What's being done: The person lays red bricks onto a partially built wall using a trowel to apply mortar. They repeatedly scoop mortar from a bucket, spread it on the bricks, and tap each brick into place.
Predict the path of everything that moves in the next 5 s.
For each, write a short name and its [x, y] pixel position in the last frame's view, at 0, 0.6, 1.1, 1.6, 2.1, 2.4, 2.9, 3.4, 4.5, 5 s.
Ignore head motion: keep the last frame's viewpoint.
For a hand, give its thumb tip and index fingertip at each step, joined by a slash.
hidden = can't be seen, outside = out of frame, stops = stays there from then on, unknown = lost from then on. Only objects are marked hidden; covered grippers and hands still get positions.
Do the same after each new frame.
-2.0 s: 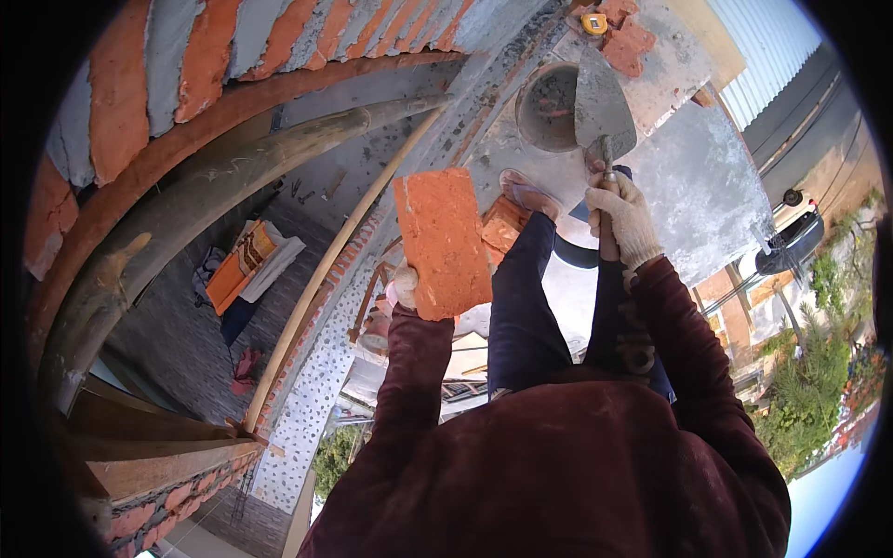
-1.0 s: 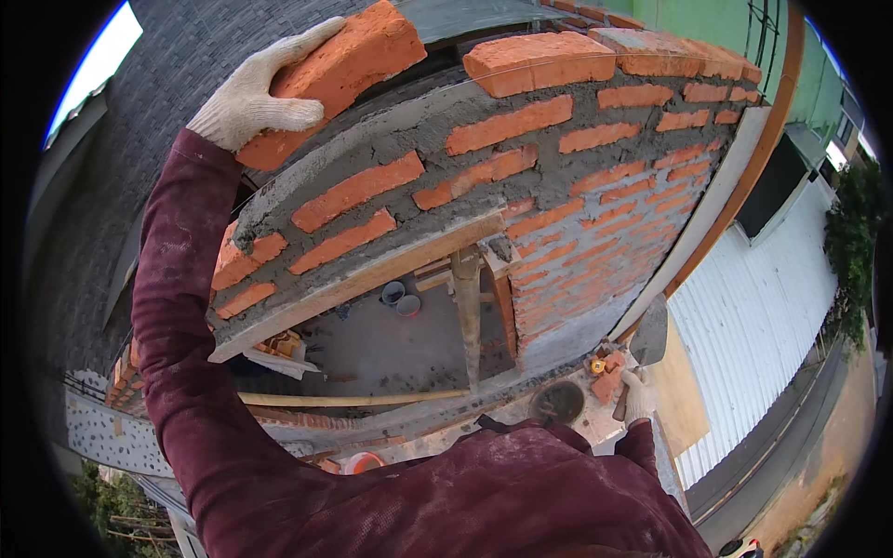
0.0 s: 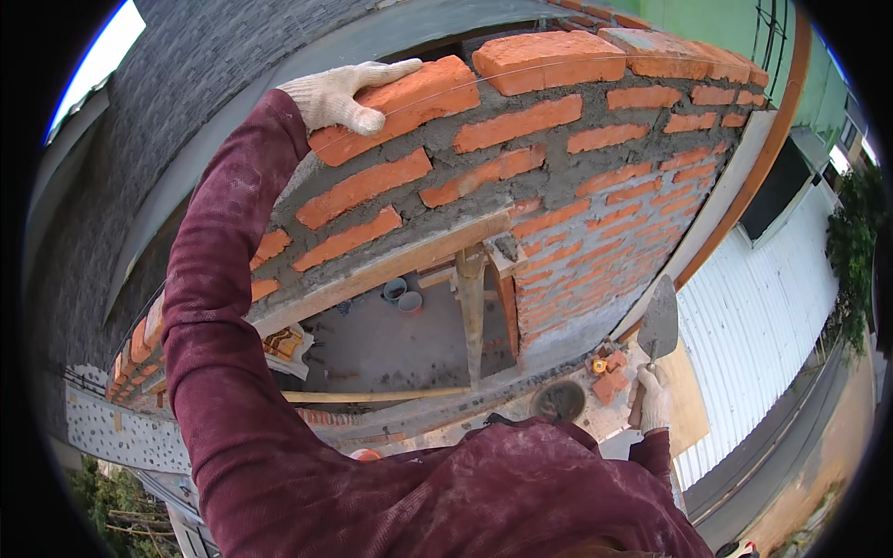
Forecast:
red clay brick: [399, 105] [412, 101] [413, 103] [380, 125] [396, 106] [406, 102] [390, 129] [387, 115] [417, 96] [401, 107]
steel trowel with wooden handle: [656, 335] [538, 25] [434, 48] [500, 45] [386, 70] hidden hidden hidden [364, 42] [514, 88]
left hand: [382, 142]/[407, 67] [376, 126]/[384, 83] [375, 134]/[389, 79] [336, 159]/[336, 118] [353, 133]/[351, 92] [361, 133]/[342, 96] [357, 147]/[338, 119] [339, 155]/[333, 106] [379, 134]/[356, 103] [360, 134]/[340, 101]
right hand: [644, 372]/[643, 369] outside/[500, 5] [458, 48]/[500, 60] [389, 5]/[421, 19] [394, 43]/[435, 55] outside [429, 27]/[481, 30] [390, 23]/[435, 22] [391, 24]/[433, 29] [607, 119]/[585, 112]

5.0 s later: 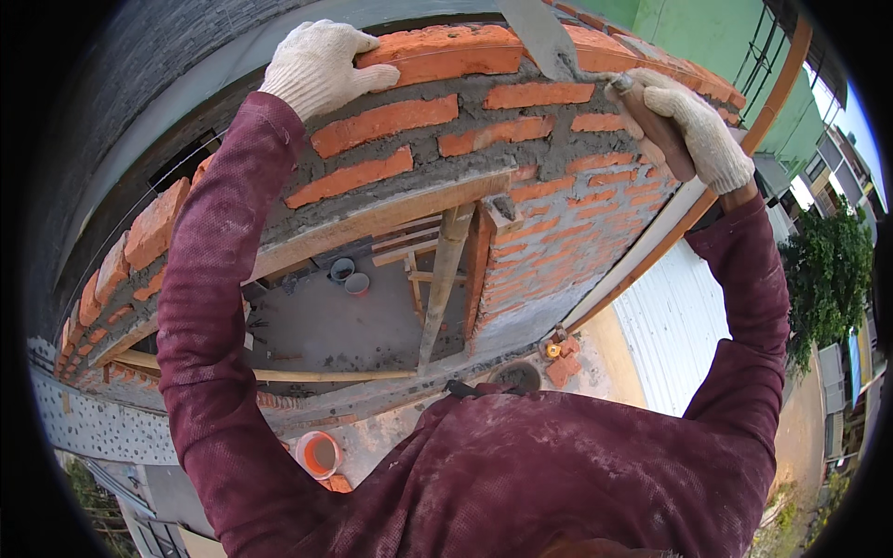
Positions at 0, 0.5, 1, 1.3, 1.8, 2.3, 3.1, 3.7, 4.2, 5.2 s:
steel trowel with wooden handle: [561, 59] [493, 159] [523, 134] [534, 125] [559, 168] [511, 174] [480, 103] outside [545, 14] [596, 117]
left hand: [392, 71]/[374, 38] [428, 74]/[404, 31] [425, 73]/[398, 33] [415, 73]/[395, 34] [338, 32]/outside [142, 364]/[116, 294] [346, 64]/[325, 20] [409, 68]/[386, 39] [415, 65]/[391, 37] [376, 67]/[369, 29]
right hand: [640, 98]/[611, 92] [568, 172]/[548, 160] [588, 146]/[568, 143] [604, 144]/[582, 137] [636, 179]/[616, 156] [581, 161]/[556, 162] [573, 110]/[554, 81] [549, 14]/outside [525, 6]/[530, 2] [612, 168]/[613, 162]

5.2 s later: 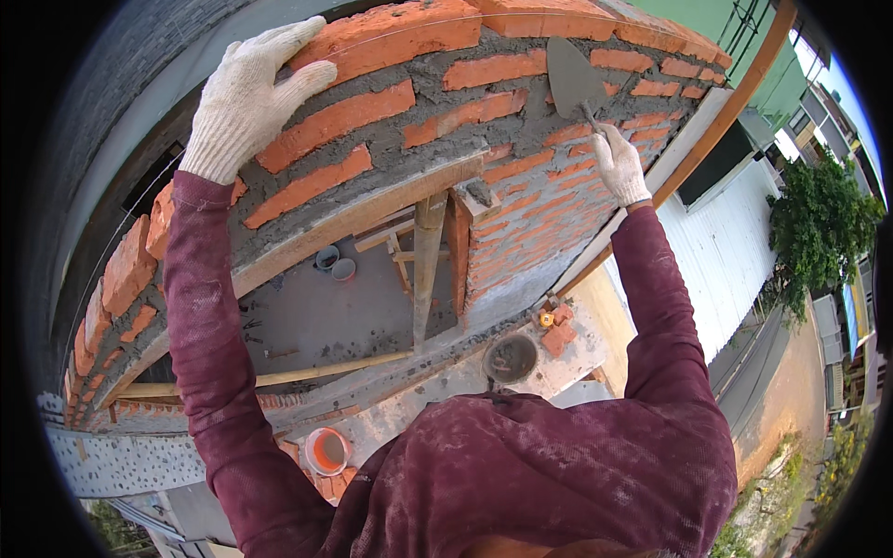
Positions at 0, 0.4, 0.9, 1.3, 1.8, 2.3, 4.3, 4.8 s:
steel trowel with wooden handle: [575, 86] [603, 284] [560, 336] [568, 358] [550, 385] [501, 403] [510, 421] [531, 389]
left hand: [319, 67]/[306, 24] [206, 347]/[215, 343] [194, 311]/[204, 288] [201, 311]/[213, 289] [201, 316]/[208, 286] [279, 305]/[276, 285] [244, 305]/[247, 278] [281, 326]/[298, 325]
right hand: [597, 140]/[597, 132] [596, 310]/[597, 313] [566, 366]/[572, 366] [573, 383]/[577, 384] [539, 401]/[541, 406] [487, 429]/[491, 433] [490, 435]/[493, 437] [516, 413]/[520, 414]

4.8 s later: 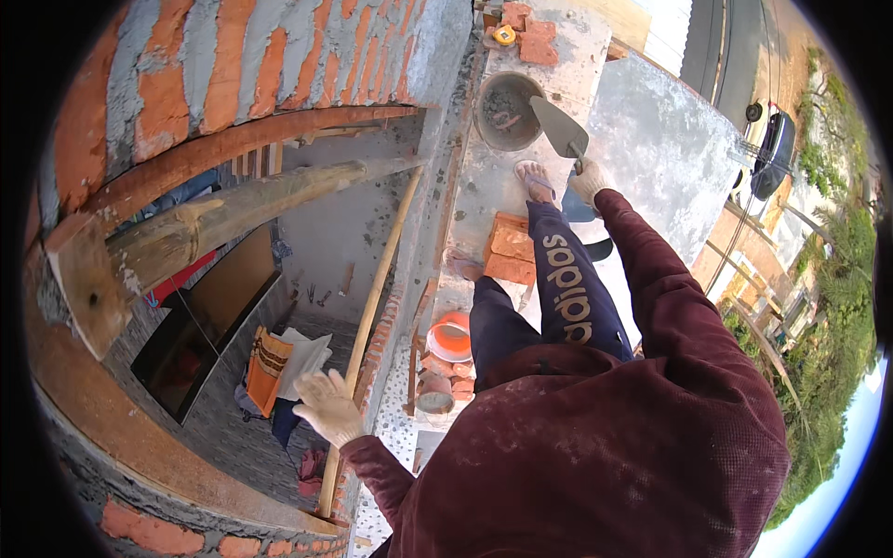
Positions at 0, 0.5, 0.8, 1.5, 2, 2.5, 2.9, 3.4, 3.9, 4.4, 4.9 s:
steel trowel with wooden handle: [564, 134] [555, 147] [530, 140] [411, 324] [355, 366] [421, 372] [401, 404] [377, 442] [387, 478] outside outside
grey mortar-caked bucket: [509, 112] [508, 112] [497, 135] [362, 392] [367, 437] [434, 412] [433, 457] [381, 529] [371, 535] [345, 512] [330, 485]
left hand: [295, 409]/[302, 376] [487, 138]/[491, 151] [467, 152]/[471, 163] [348, 366]/[356, 363] [360, 411]/[365, 401] [445, 401]/[459, 392] [440, 438]/[455, 438] [373, 494]/[382, 489] [364, 498]/[376, 491] [349, 487]/[347, 470] [324, 458]/[336, 446]
right hand: [571, 177]/[575, 171] [572, 187]/[575, 175] [570, 173]/[563, 153] [451, 328]/[443, 308] [392, 362]/[382, 346] [441, 364]/[427, 352] [433, 387]/[422, 378] [383, 442]/[388, 425] [393, 479]/[400, 462] outside unknown

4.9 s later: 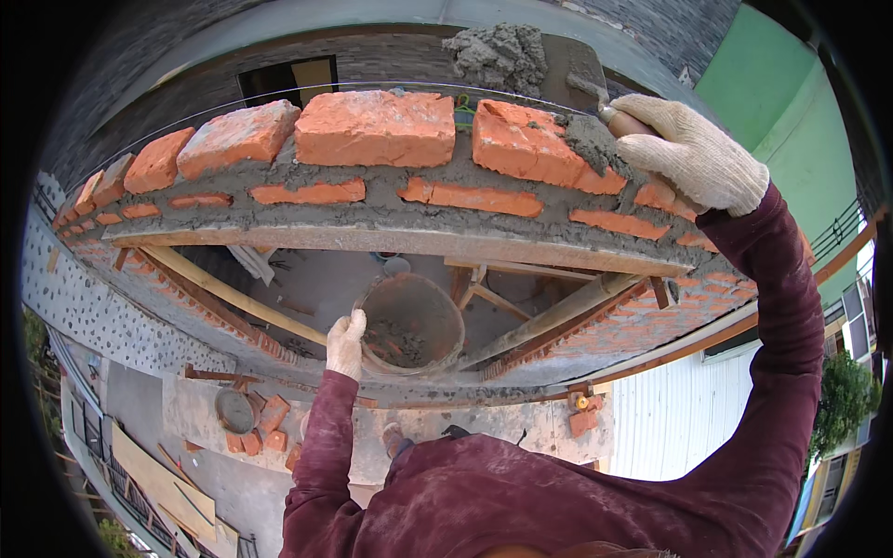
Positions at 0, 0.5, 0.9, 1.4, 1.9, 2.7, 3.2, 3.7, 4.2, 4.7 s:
steel trowel with wooden handle: [567, 77] [645, 198] [522, 129] [508, 133] [572, 151] [506, 190] [603, 230] [525, 77] [559, 230] [402, 348]
grey mortar-caked bucket: [409, 325] [407, 326] [403, 331] [426, 316] [439, 310] [431, 307] [432, 320] [434, 330] [397, 329] [371, 348]
left hand: [360, 309]/[366, 326] [355, 313]/[361, 329] [361, 310]/[365, 326] [378, 284]/[386, 298] [389, 278]/[396, 294] [379, 275]/[386, 292] [386, 296]/[389, 311] [391, 309]/[395, 321] [352, 311]/[357, 323] [323, 319]/[323, 321]
right hand: [625, 143]/[615, 129] [656, 318]/[679, 252] [539, 234]/[556, 184] [574, 242]/[568, 179] [606, 264]/[612, 196] [550, 298]/[544, 281] [638, 323]/[651, 284] [616, 97]/[602, 90] [646, 306]/[633, 261] [461, 366]/[450, 345]

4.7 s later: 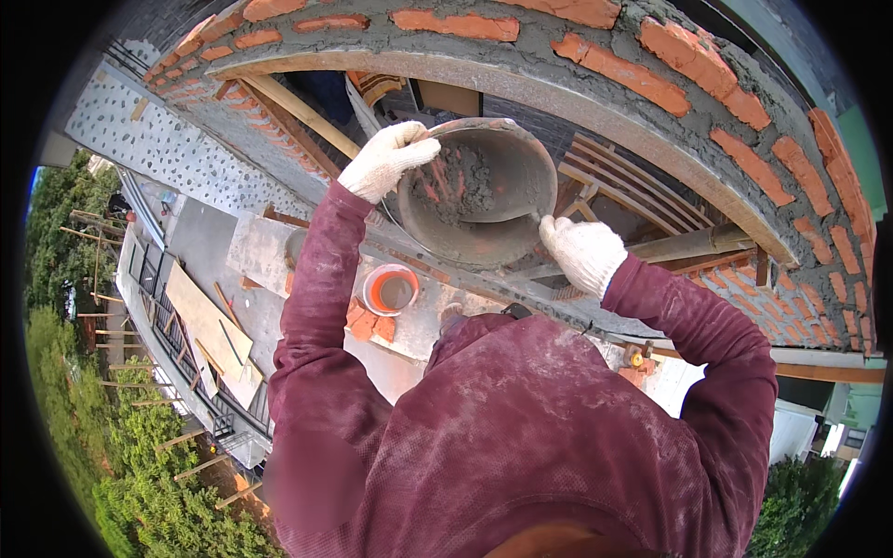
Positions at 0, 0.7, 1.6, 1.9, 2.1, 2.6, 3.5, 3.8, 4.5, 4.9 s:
steel trowel with wooden handle: [505, 209] [483, 194] [485, 188] [482, 212] [462, 219] [422, 194] outside outside outside outside
grey mortar-caked bucket: [476, 193] [454, 189] [456, 190] [463, 201] [467, 190] [391, 172] [433, 156] [451, 158] [461, 160] [462, 169]
left hand: [436, 149]/[434, 154] [409, 139]/[410, 143] [448, 152]/[431, 149] [453, 162]/[446, 153] [447, 169]/[431, 166] [316, 176]/[327, 173] [388, 138]/[394, 155] [408, 133]/[417, 148] [421, 135]/[429, 148] [428, 139]/[431, 153]
right hand: [558, 248]/[554, 222] [545, 224]/[538, 200] [528, 210]/[533, 202] [526, 245]/[524, 248] [508, 253]/[494, 258] [498, 213]/[467, 230] outside [587, 129]/[610, 35] [582, 93]/[587, 18] [531, 26]/outside

